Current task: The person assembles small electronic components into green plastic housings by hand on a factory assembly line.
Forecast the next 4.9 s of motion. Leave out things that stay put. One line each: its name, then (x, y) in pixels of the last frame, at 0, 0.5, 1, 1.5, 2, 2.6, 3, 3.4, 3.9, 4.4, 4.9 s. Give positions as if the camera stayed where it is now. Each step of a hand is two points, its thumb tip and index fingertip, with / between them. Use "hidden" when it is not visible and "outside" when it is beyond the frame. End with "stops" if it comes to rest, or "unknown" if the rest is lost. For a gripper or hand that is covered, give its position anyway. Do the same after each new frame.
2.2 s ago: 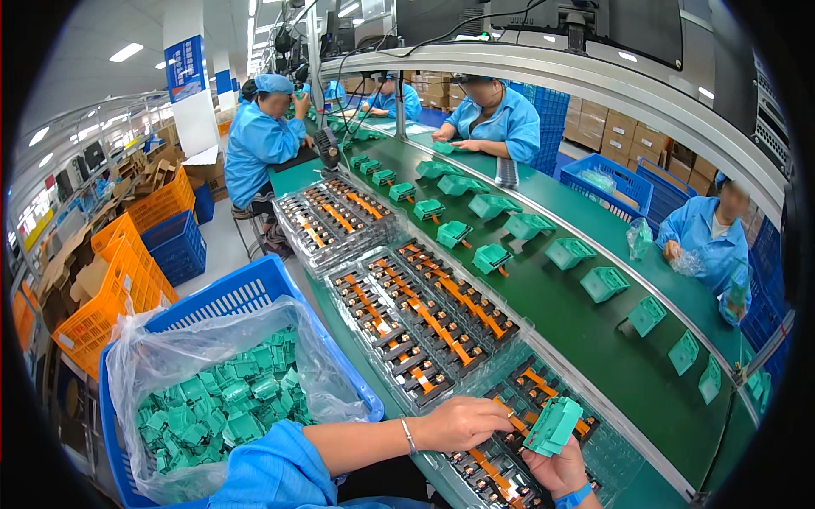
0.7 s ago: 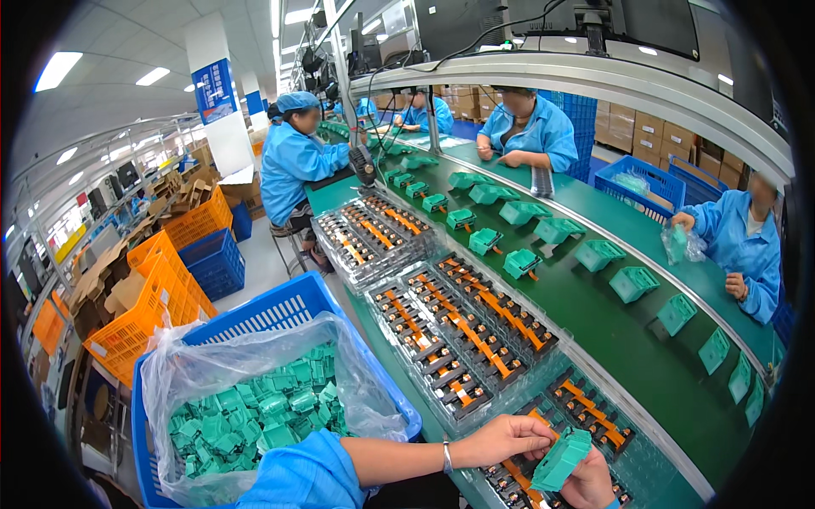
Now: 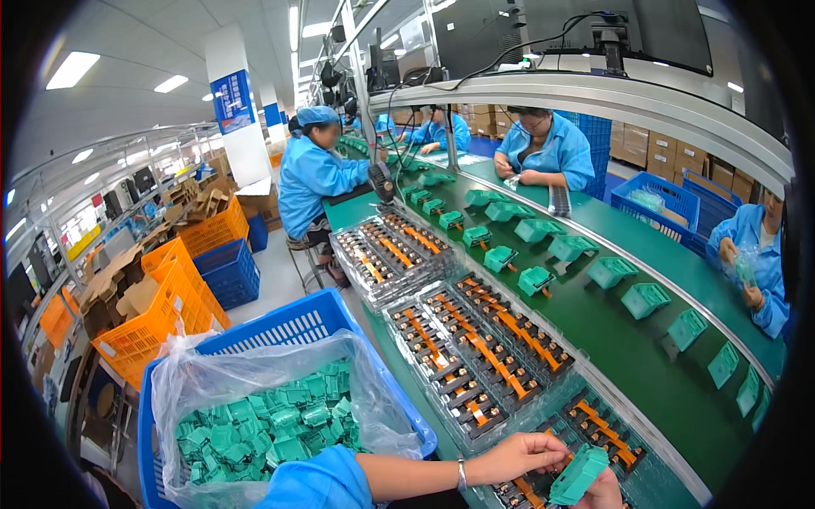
left hand: (559, 453)/(567, 448) (497, 363)/(449, 314) (493, 411)/(394, 372) (518, 413)/(525, 391) (512, 408)/(519, 390) (490, 408)/(519, 392) (491, 407)/(518, 394) (488, 405)/(519, 391) (489, 402)/(517, 385) (523, 397)/(526, 354) (524, 427)/(532, 390)
right hand: (585, 477)/(581, 455) (590, 468)/(587, 453) (605, 466)/(594, 461) (581, 479)/(580, 461) (584, 476)/(578, 456) stops

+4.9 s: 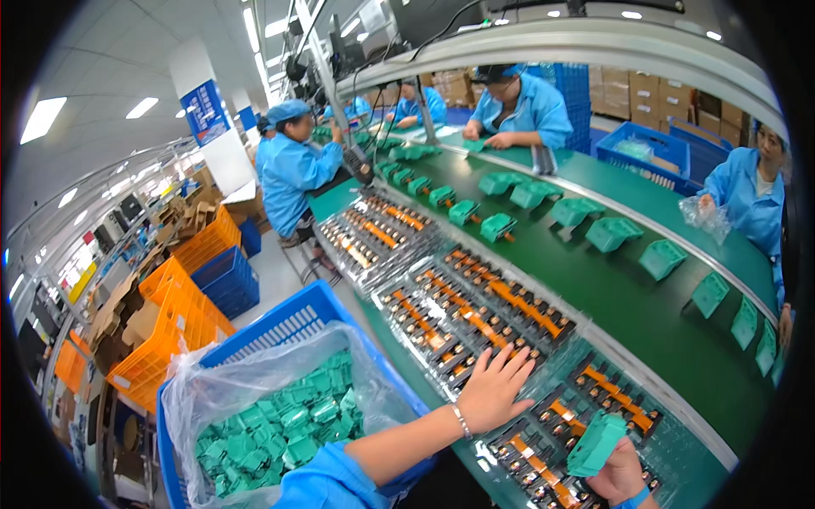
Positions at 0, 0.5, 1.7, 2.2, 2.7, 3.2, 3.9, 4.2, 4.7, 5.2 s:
green plastic housing with ribbon component: (596, 445) (587, 444) (604, 293) (585, 278) stops
green plastic housing: hidden hidden hidden hidden hidden hidden (277, 383) (282, 356) (566, 395) (595, 399)
left hand: (528, 401)/(531, 362) (518, 400)/(524, 364) (528, 400)/(530, 366) (529, 395)/(533, 361) (485, 360)/(487, 336) (303, 398)/(303, 383) (265, 380)/(259, 362) (281, 356)/(273, 331) (560, 394)/(570, 374) (575, 409)/(586, 385)
right hand: (595, 444)/(595, 427) (591, 441)/(581, 429) (623, 299)/(624, 304) (652, 292)/(644, 300) outside outside unknown

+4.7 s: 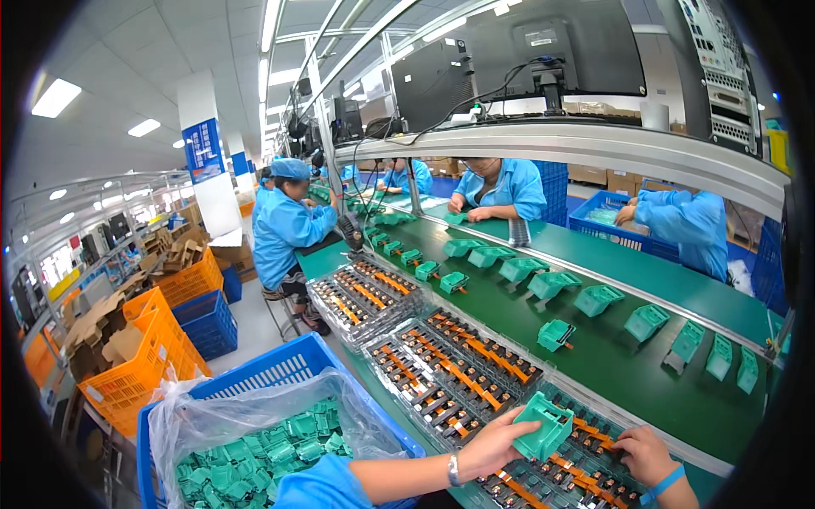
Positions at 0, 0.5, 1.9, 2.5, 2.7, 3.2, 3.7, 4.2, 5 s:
green plastic housing: (541, 426) (567, 431) (558, 441) (556, 446) (555, 448) (586, 451) (594, 469) (574, 487) (592, 458)
black component with orange ribbon: (616, 445) (629, 448) (592, 432) (582, 440) (578, 442) (579, 450) (581, 461) (568, 467) (619, 422)
left hand: (536, 425)/(544, 410) (550, 438)/(560, 420) (553, 458)/(554, 424) (549, 461)/(552, 426) (551, 463)/(554, 428) (547, 441)/(554, 419) (558, 469)/(575, 451) (552, 483)/(560, 468) (540, 438)/(541, 431)
right hand: (624, 463)/(616, 451) (631, 456)/(633, 446) (587, 446)/(590, 435) (577, 452)/(583, 443) (571, 456)/(578, 440) (591, 444)/(592, 431) (586, 453)/(575, 452) (567, 474)/(557, 468) (596, 450)/(583, 434)

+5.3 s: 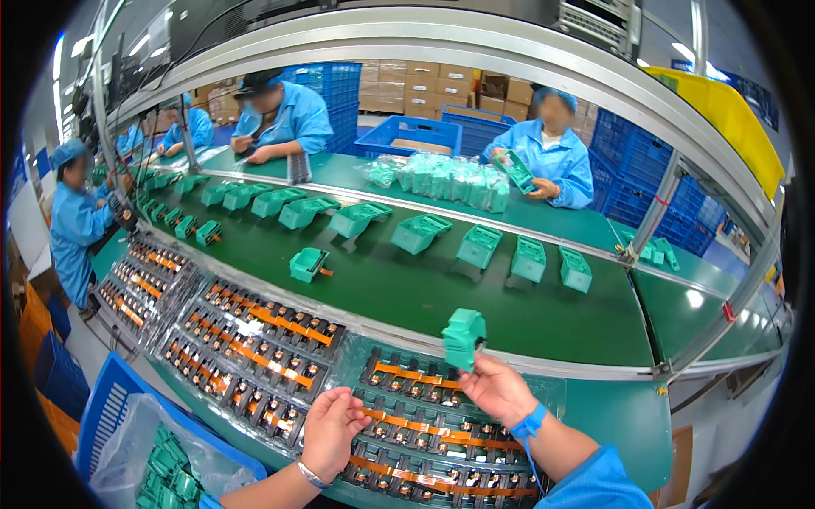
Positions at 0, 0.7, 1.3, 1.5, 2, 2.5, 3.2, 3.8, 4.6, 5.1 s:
green plastic housing: (463, 338) (422, 303) (390, 299) stops
black component with orange ribbon: (479, 345) (444, 300) (411, 298) stops
green plastic housing: hidden hidden hidden hidden hidden hidden hidden hidden (208, 431) (362, 392)
black component with orange ribbon: hidden hidden (455, 391) (455, 391) (451, 389) (503, 327) (495, 344) (488, 348) (480, 350) (479, 356)
left hand: (348, 394)/(352, 391) (359, 387)/(364, 386) (351, 386)/(353, 382) (318, 391)/(316, 380) (157, 468)/(153, 463) (204, 491)/(183, 470) (189, 489)/(178, 477) (206, 488)/(184, 464) (199, 440)/(210, 413) (337, 392)/(358, 382)
right hand: (478, 355)/(473, 355) (443, 300)/(448, 299) (473, 390)/(460, 382) (460, 395)/(453, 385) (459, 389)/(463, 379) (510, 331)/(504, 321) (499, 344)/(496, 342) (491, 349)/(488, 346) (485, 350)/(481, 349) (482, 355)/(480, 353)

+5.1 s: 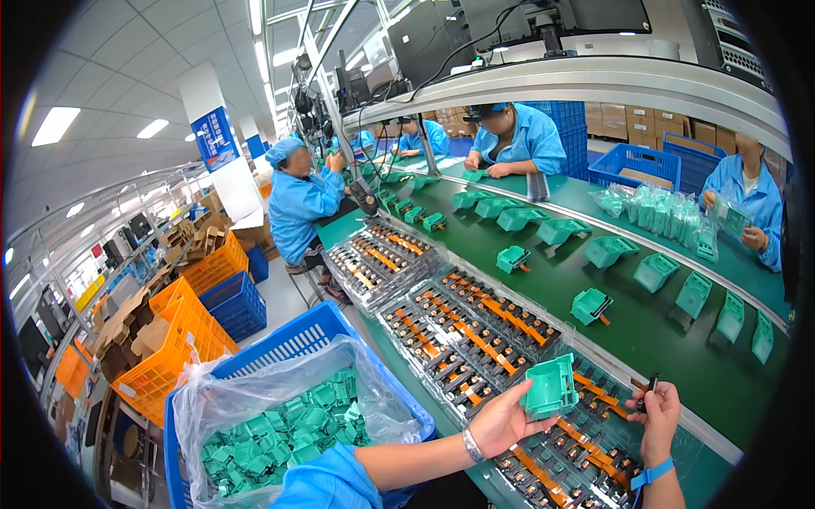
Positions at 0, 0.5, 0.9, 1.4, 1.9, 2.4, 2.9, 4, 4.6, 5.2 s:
green plastic housing: (550, 388) (551, 377) (550, 377) (556, 372) (570, 388) (573, 396) (583, 401) (649, 338) (631, 318) (631, 318)
black component with orange ribbon: (649, 388) (651, 385) (650, 385) (649, 390) (638, 390) (603, 394) (604, 397) (663, 338) (645, 320) (645, 320)
left hand: (531, 381)/(550, 380) (530, 390)/(544, 384) (530, 390)/(542, 385) (534, 392)/(542, 386) (540, 411)/(535, 401) (546, 427)/(540, 411) (548, 444)/(543, 426) (547, 434)/(554, 409) (541, 417)/(546, 399) (438, 403)/(444, 389)
right hand: (652, 390)/(651, 388) (653, 391)/(651, 388) (653, 392)/(653, 386) (650, 398)/(653, 394) (627, 417)/(634, 406) (591, 418)/(598, 411) (582, 428)/(590, 424) (671, 346)/(677, 347) (656, 365)/(655, 359) (600, 421)/(606, 407)

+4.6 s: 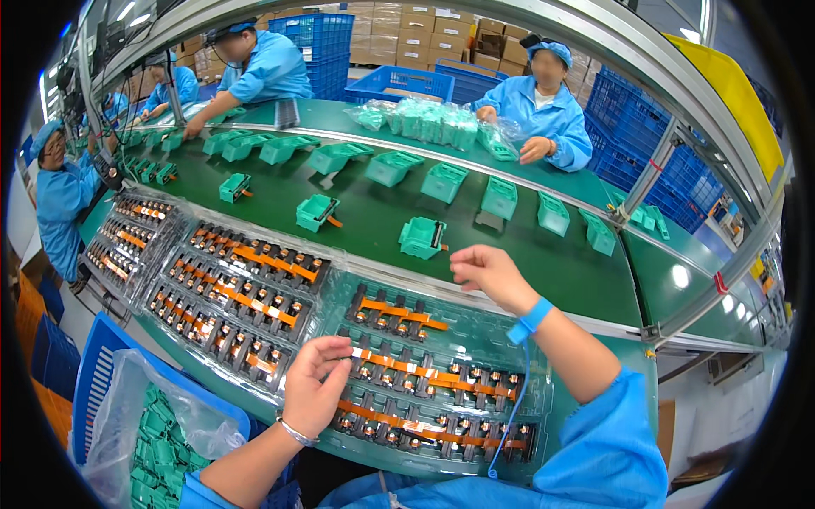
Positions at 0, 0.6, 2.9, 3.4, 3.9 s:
green plastic housing: hidden hidden (352, 336) (364, 349) (370, 357)
black component with orange ribbon: hidden (414, 326) (449, 300) (418, 335) (409, 337)
left hand: (347, 366)/(341, 345) (230, 399)/(225, 382) (324, 346)/(346, 338) (368, 384)/(353, 360) (378, 393)/(363, 368)
right hand: (455, 270)/(452, 263) (417, 342)/(417, 326) (450, 304)/(452, 297) (420, 353)/(425, 339) (409, 356)/(412, 344)

